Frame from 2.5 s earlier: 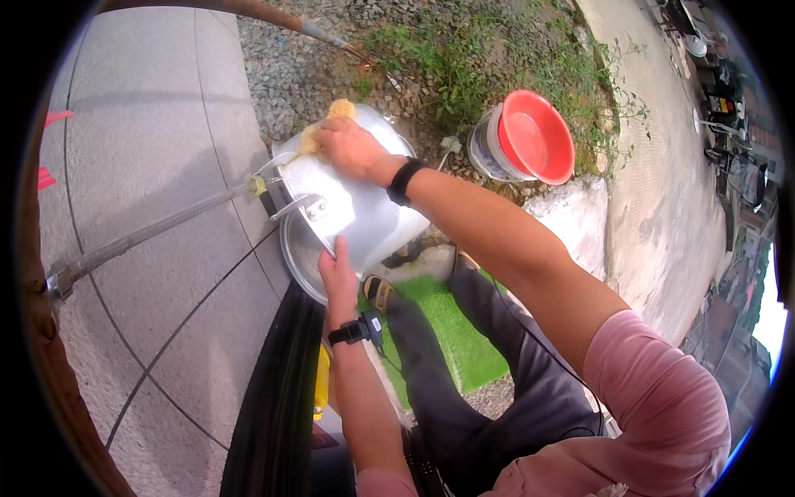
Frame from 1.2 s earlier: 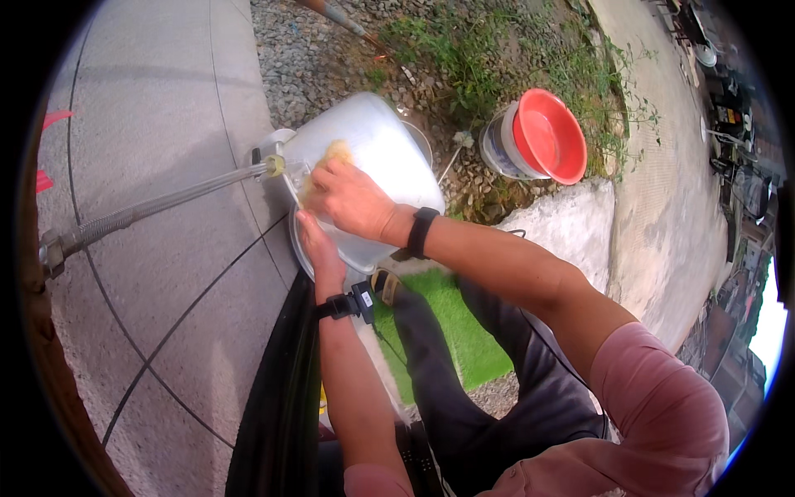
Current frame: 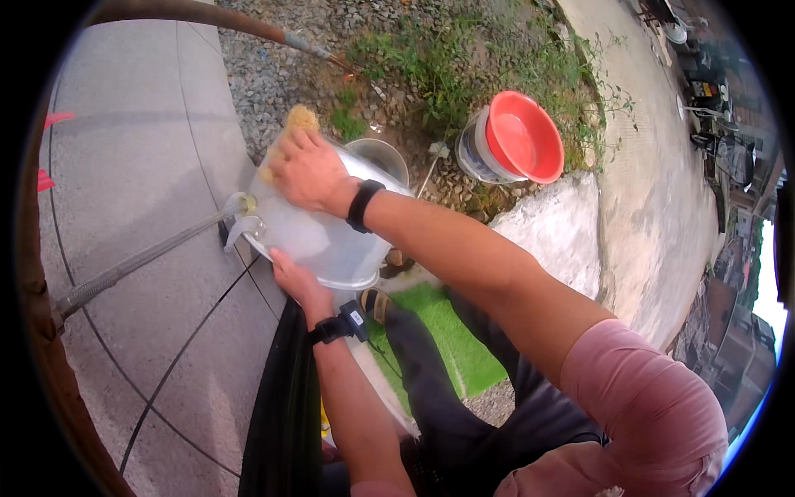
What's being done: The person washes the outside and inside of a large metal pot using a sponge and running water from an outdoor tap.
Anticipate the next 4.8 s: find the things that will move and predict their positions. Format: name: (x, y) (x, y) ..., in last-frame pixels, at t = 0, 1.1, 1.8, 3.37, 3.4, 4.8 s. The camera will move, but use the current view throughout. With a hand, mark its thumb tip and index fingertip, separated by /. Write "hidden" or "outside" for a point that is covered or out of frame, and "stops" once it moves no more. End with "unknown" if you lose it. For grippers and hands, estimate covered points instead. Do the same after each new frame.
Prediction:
large aluminium pot: (325, 211) (335, 192) (339, 198) (333, 196) (333, 197) (325, 183)
yellow loofah sponge: (292, 134) (277, 173) (284, 153) (292, 149) (300, 135) (365, 144)
left hand: (271, 250)/(284, 239) (282, 236)/(297, 221) (277, 229)/(291, 218) (272, 242)/(286, 225) (275, 240)/(288, 224) (303, 250)/(310, 244)
right hand: (282, 181)/(284, 168) (285, 213)/(277, 203) (284, 195)/(275, 185) (292, 209)/(276, 194) (291, 191)/(275, 175) (355, 178)/(347, 148)

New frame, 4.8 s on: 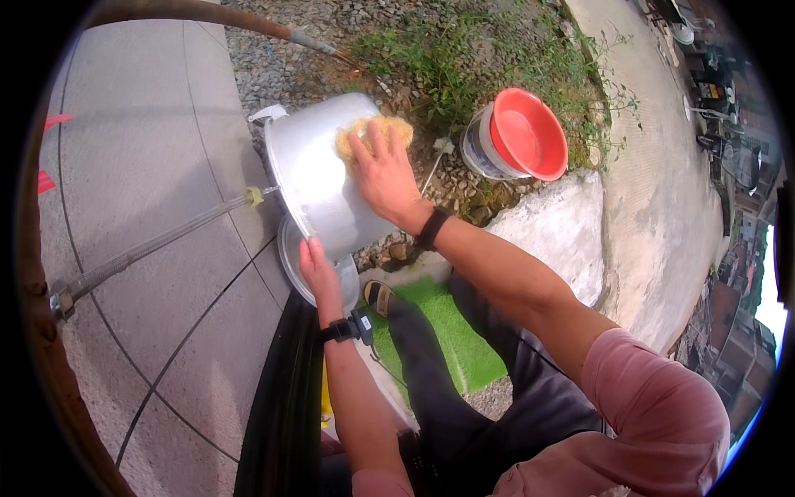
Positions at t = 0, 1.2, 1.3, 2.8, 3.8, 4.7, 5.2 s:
large aluminium pot: (333, 174) (330, 213) (320, 215) (333, 180) (337, 183) (319, 223) (328, 224)
yellow loofah sponge: (373, 137) (332, 134) (331, 173) (292, 166) (347, 195) (295, 152) (312, 133)
left hand: (310, 240)/(317, 233) (292, 259)/(301, 249) (287, 272)/(298, 262) (296, 242)/(300, 232) (295, 248)/(306, 233) (274, 263)/(287, 252) (284, 256)/(294, 249)
right hand: (363, 170)/(355, 140) (322, 153)/(321, 142) (332, 211)/(320, 186) (299, 213)/(279, 187) (358, 245)/(331, 211) (288, 183)/(284, 170) (294, 168)/(298, 161)

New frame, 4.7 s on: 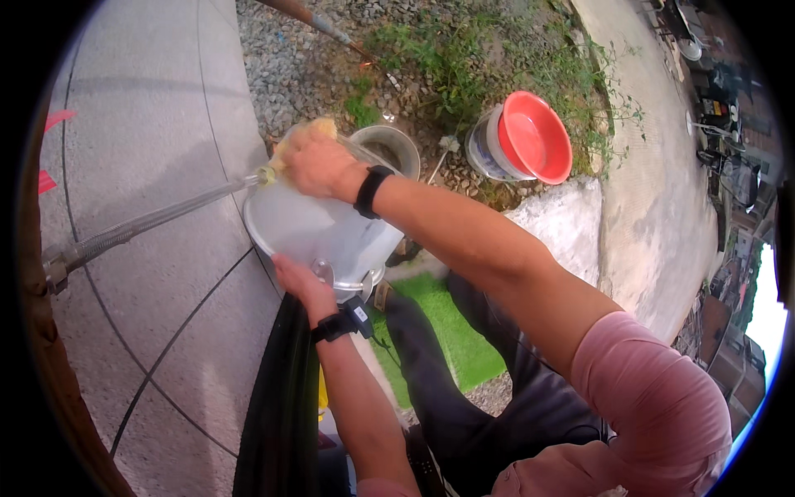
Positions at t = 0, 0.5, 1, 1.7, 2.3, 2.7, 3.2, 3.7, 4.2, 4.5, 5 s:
large aluminium pot: (323, 214) (332, 215) (341, 185) (333, 185) (328, 171) (326, 187) (320, 205) (336, 168) (331, 172) (326, 170) (319, 174)
yellow loofah sponge: (304, 139) (322, 122) (327, 137) (285, 180) (360, 139) (318, 118) (315, 116) (296, 180) (321, 134) (362, 182) (375, 149)
left hand: (275, 252)/(288, 242) (286, 245)/(296, 239) (298, 222)/(296, 228) (286, 233)/(300, 233) (278, 207)/(288, 210) (278, 233)/(293, 229) (281, 245)/(293, 241) (273, 207)/(289, 209) (276, 199)/(288, 202) (265, 206)/(276, 208) (264, 213)/(276, 213)
right hand: (296, 170)/(291, 157) (302, 156)/(306, 149) (319, 175)/(313, 147) (303, 219)/(290, 210) (360, 165)/(355, 129) (313, 138)/(311, 124) (304, 147)/(304, 134) (302, 205)/(296, 197) (315, 174)/(306, 168) (377, 213)/(361, 211) (384, 183)/(368, 175)

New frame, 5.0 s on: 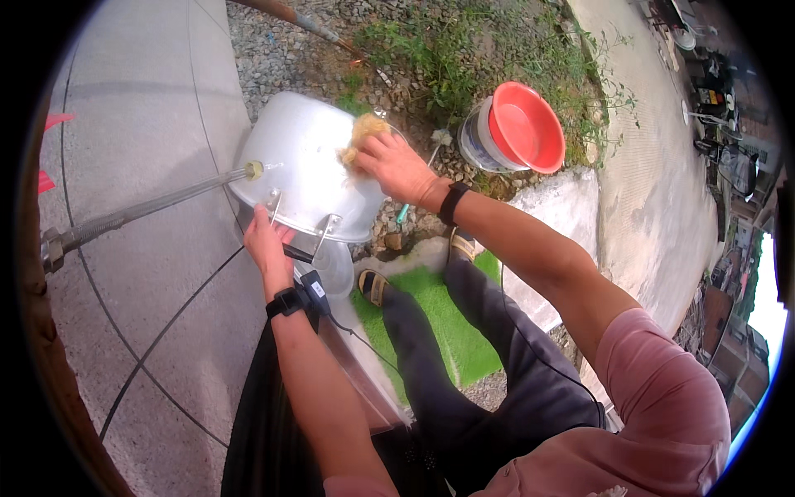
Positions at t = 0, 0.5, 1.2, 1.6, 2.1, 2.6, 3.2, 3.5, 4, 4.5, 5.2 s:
large aluminium pot: (311, 165) (316, 171) (327, 158) (346, 159) (330, 155) (329, 190) (334, 200) (339, 188) (364, 220) (370, 238) (365, 249)
yellow loofah sponge: (364, 138) (322, 113) (380, 129) (386, 125) (387, 104) (354, 110) (430, 174) (453, 180) (500, 198) (517, 196) (542, 149)
left hand: (257, 204)/(270, 205) (272, 212)/(282, 210) (304, 209)/(301, 201) (289, 154)/(299, 154) (281, 191)/(286, 180) (301, 253)/(293, 231) (327, 300)/(321, 274) (340, 286)/(337, 259) (383, 344)/(374, 326) (382, 368)/(378, 340) (371, 369)/(359, 340)
right hand: (375, 171)/(358, 163) (328, 125)/(323, 107) (387, 139)/(394, 117) (396, 137)/(398, 114) (391, 130)/(392, 110) (371, 111)/(375, 113) (444, 190)/(442, 167) (466, 191)/(463, 171) (511, 210)/(509, 195) (527, 209)/(523, 197) (548, 154)/(548, 146)

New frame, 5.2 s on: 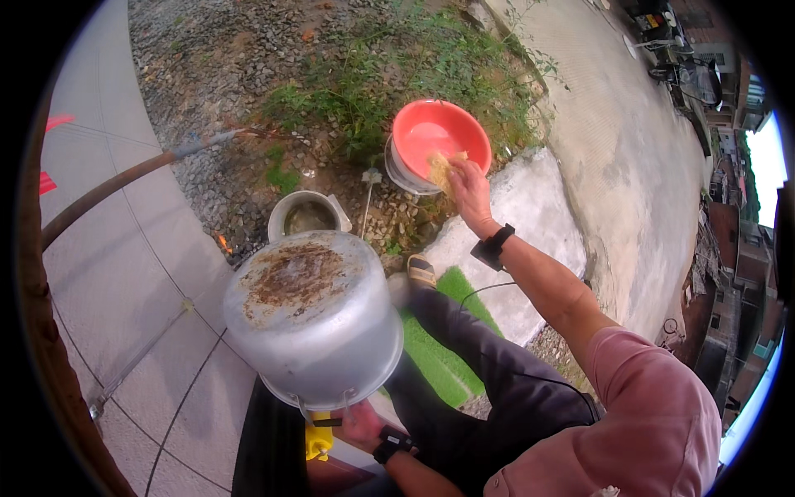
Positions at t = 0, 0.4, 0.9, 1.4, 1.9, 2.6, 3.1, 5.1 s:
large aluminium pot: (313, 317) (339, 304) (339, 307) (327, 339) (282, 256) (323, 235) (373, 234) (384, 294)
yellow loofah sponge: (442, 171) (461, 153) (446, 156) stops
left hand: (346, 417)/(330, 395) (363, 392)/(344, 373) (376, 388)/(353, 366) (360, 396)/(344, 374) (272, 305)/(265, 292) (337, 308)/(327, 284) (390, 329)/(381, 298) (345, 416)/(325, 375)
right hand: (453, 173)/(452, 164) (475, 149)/(478, 139) (269, 302)/(233, 279) unknown

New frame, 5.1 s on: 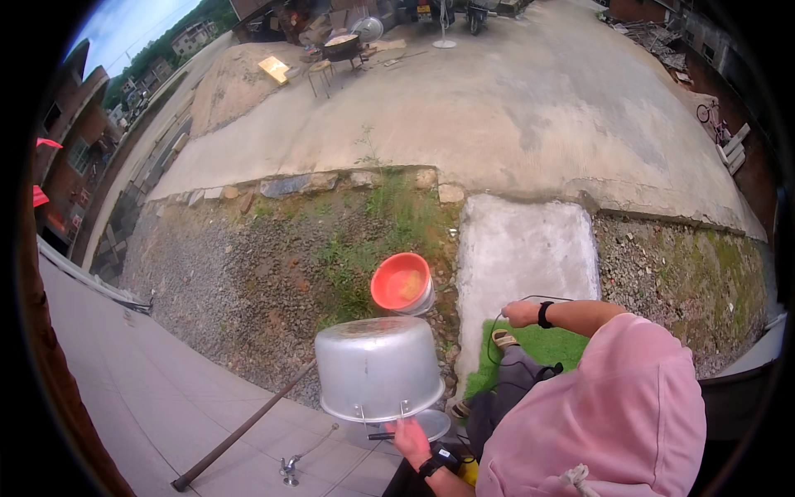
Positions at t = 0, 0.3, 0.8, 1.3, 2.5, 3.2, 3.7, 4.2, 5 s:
large aluminium pot: (378, 368) (379, 361) (383, 335) (386, 353) (423, 343) (348, 363) (293, 368) (352, 337) (457, 367)
left hand: (400, 419)/(386, 409) (399, 419)/(386, 409) (388, 394)/(379, 386) (402, 394)/(389, 389) (430, 405)/(412, 413) (426, 363)/(422, 369) (418, 355)/(418, 358) (405, 398)/(391, 413) (480, 415)/(479, 413)
right hand: (512, 321)/(508, 318) (575, 312)/(574, 312) (562, 300)/(558, 300) (543, 313)/(538, 312) (495, 331)/(485, 339) (420, 404)/(425, 410) (373, 443)/(379, 449) (423, 379)/(425, 387) (509, 343)/(506, 344)

